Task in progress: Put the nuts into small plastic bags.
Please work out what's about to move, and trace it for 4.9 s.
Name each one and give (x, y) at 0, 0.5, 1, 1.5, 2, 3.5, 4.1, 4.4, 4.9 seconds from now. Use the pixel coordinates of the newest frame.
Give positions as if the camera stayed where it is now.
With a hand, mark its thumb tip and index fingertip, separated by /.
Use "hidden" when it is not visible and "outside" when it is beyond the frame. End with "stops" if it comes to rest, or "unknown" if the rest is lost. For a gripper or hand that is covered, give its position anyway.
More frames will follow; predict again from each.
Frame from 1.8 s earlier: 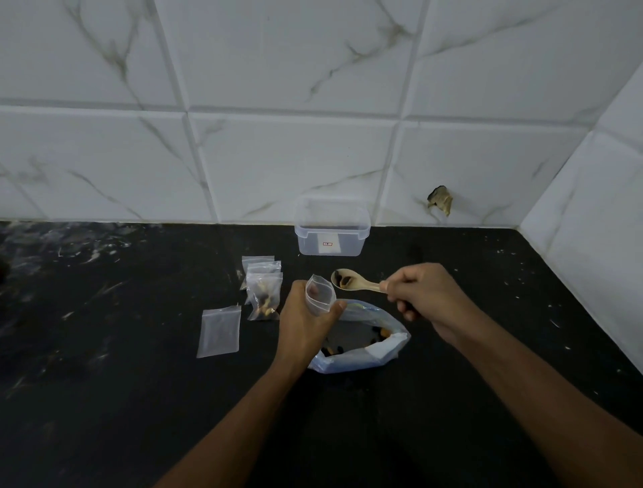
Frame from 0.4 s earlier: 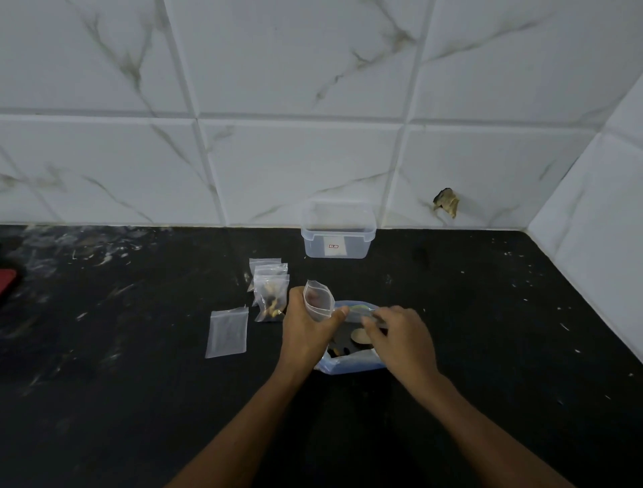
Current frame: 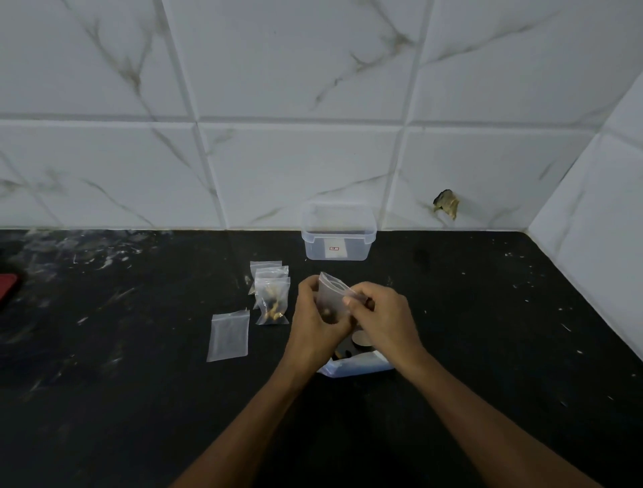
small clear zip bag: (334, 299) (343, 311) (347, 313) (348, 316) (342, 316) (274, 311) stops
left hand: (357, 314)/(330, 279) (335, 293)/(340, 295) (343, 297)/(348, 296) (335, 300)/(337, 299) (327, 301)/(332, 303) (265, 331)/(277, 322) (269, 329)/(277, 321) (257, 328)/(269, 317) (215, 337)/(204, 326)
right hand: (346, 298)/(343, 301) (348, 298)/(342, 294) (349, 300)/(345, 300) (363, 305)/(363, 305) (358, 311)/(357, 300) (281, 321)/(288, 318) (277, 322)/(277, 316) (280, 326)/(284, 315) (242, 356)/(237, 333)

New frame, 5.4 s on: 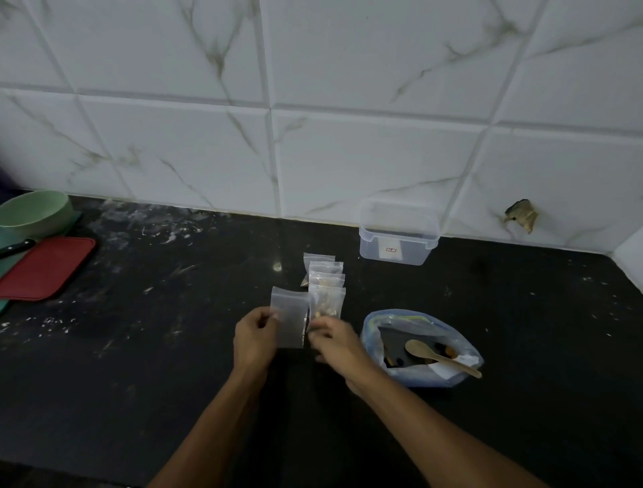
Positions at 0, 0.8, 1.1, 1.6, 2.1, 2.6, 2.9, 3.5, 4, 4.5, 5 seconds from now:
wooden spoon: (439, 357) (439, 357) (439, 357) (439, 357) (439, 357) (439, 357) (441, 359) (453, 346) (453, 351) (433, 363) (424, 349)
small clear zip bag: (289, 317) (401, 332) (405, 336) (420, 349) (424, 340) (413, 330) (389, 328) (390, 343) (392, 343) (392, 347) (387, 342)
left hand: (277, 313)/(282, 313) (401, 316)/(400, 328) (408, 329)/(413, 343) (412, 340)/(407, 356) (445, 371)/(424, 301) (436, 354)/(427, 316) (417, 350)/(404, 310) (415, 363)/(406, 322) (420, 364)/(407, 322) (421, 368)/(404, 328) (417, 357)/(398, 319)
right hand: (313, 334)/(307, 321) (423, 331)/(420, 335) (419, 342)/(416, 343) (432, 342)/(434, 336) (441, 328)/(442, 336) (441, 308)/(444, 328) (460, 355)/(459, 355) (470, 365)/(464, 352) (470, 345)/(461, 337) (452, 355)/(447, 361) (445, 345)/(438, 350)

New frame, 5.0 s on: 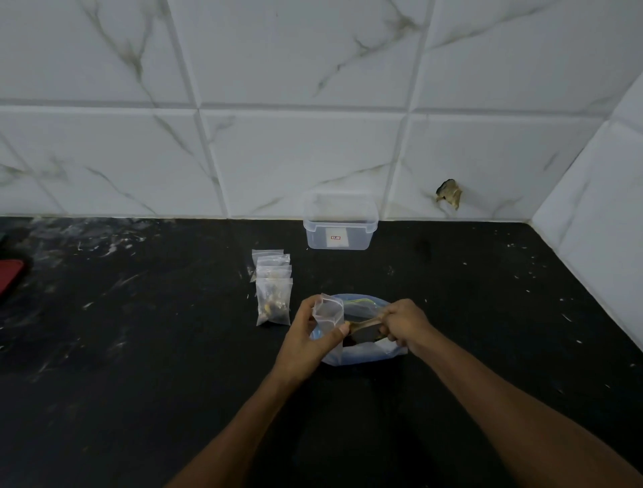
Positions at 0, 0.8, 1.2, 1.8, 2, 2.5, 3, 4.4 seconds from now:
wooden spoon: (366, 324) (374, 276) (354, 281) (390, 320) (376, 334) (358, 341) (381, 294) (373, 326)
small clear zip bag: (329, 322) (343, 295) (338, 295) (320, 305) (319, 312) (320, 313) (318, 296) (310, 307)
left hand: (349, 328)/(333, 298) (363, 307)/(338, 277) (357, 303)/(340, 276) (339, 316)/(326, 290) (341, 323)/(326, 294) (340, 324)/(327, 296) (337, 307)/(323, 281) (328, 314)/(317, 292)
right hand: (384, 318)/(379, 324) (397, 263)/(389, 270) (374, 304)/(372, 302) (402, 311)/(400, 321) (392, 327)/(388, 339) (372, 337)/(365, 343) (411, 297)/(401, 301) (384, 323)/(380, 334)

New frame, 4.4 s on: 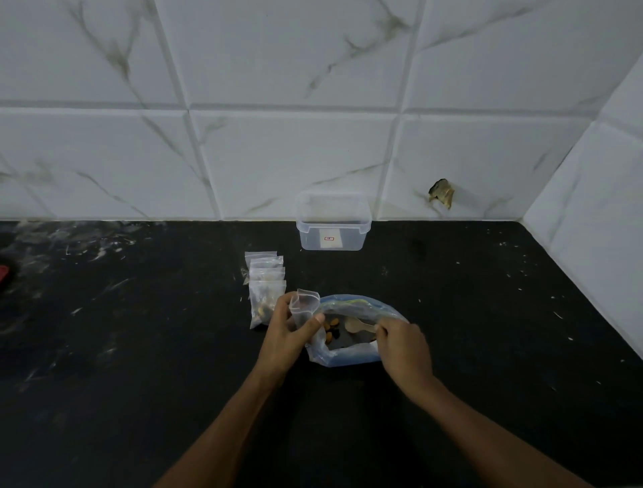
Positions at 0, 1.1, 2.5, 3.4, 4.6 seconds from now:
wooden spoon: (368, 327) (358, 328) (380, 296) (350, 338) (345, 284)
small clear zip bag: (303, 310) (303, 307) (312, 298) (312, 312) (327, 293)
left hand: (322, 317)/(310, 294) (322, 315)/(310, 291) (332, 308)/(317, 284) (330, 321)/(318, 298) (346, 299)/(329, 275)
right hand: (378, 325)/(374, 335) (381, 332)/(375, 334) (402, 293)/(398, 305) (363, 337)/(354, 343) (367, 315)/(364, 309)

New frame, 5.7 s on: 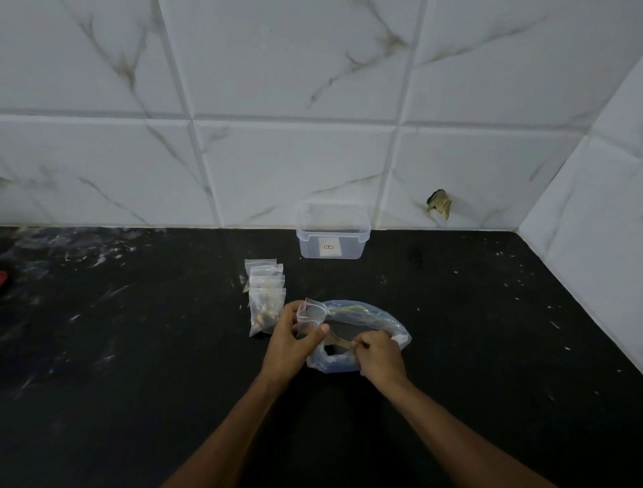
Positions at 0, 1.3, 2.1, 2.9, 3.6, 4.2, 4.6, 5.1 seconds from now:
wooden spoon: (344, 343) (356, 294) (375, 331) (377, 338) stops
small clear zip bag: (310, 318) (323, 303) (310, 301) (328, 290) (338, 297) (337, 295) (338, 295) (334, 299)
left hand: (327, 329)/(315, 306) (343, 310)/(328, 286) (331, 309)/(313, 286) (347, 303)/(322, 271) (331, 277)/(335, 277) (332, 275)/(336, 275) (318, 276)/(322, 276) (310, 281)/(314, 281)
right hand: (356, 343)/(350, 355) (379, 289)/(371, 297) (398, 332)/(390, 343) (348, 283)/(343, 286) (345, 280)/(340, 279) (349, 281)/(347, 281) (356, 280)/(353, 280) (351, 284)/(348, 283)

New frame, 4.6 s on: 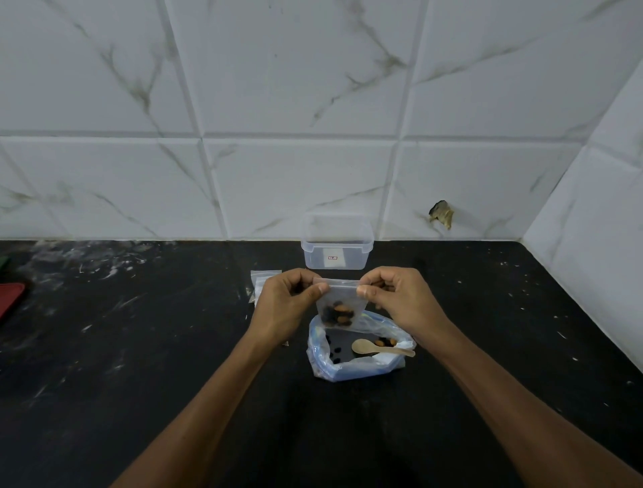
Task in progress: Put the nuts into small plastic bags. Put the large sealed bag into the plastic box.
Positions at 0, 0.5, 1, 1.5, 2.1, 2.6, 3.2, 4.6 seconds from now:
wooden spoon: (380, 348) (380, 348) (380, 348) (380, 348) (380, 348) (380, 348) (381, 347) (357, 423)
small clear zip bag: (341, 304) (336, 308) (306, 330) (270, 332) stops
left hand: (321, 285)/(325, 285) (313, 290)/(317, 290) (283, 313)/(289, 317) (248, 338)/(257, 321) (249, 347)/(266, 328) (265, 328)/(271, 318) (312, 339)/(316, 332) (300, 345)/(308, 337)
right hand: (358, 289)/(355, 289) (354, 293)/(350, 292) (307, 341)/(309, 328) (278, 337)/(274, 338) (276, 344)/(279, 341) (336, 320)/(332, 308) (410, 351)/(410, 348) (394, 419)/(390, 419)

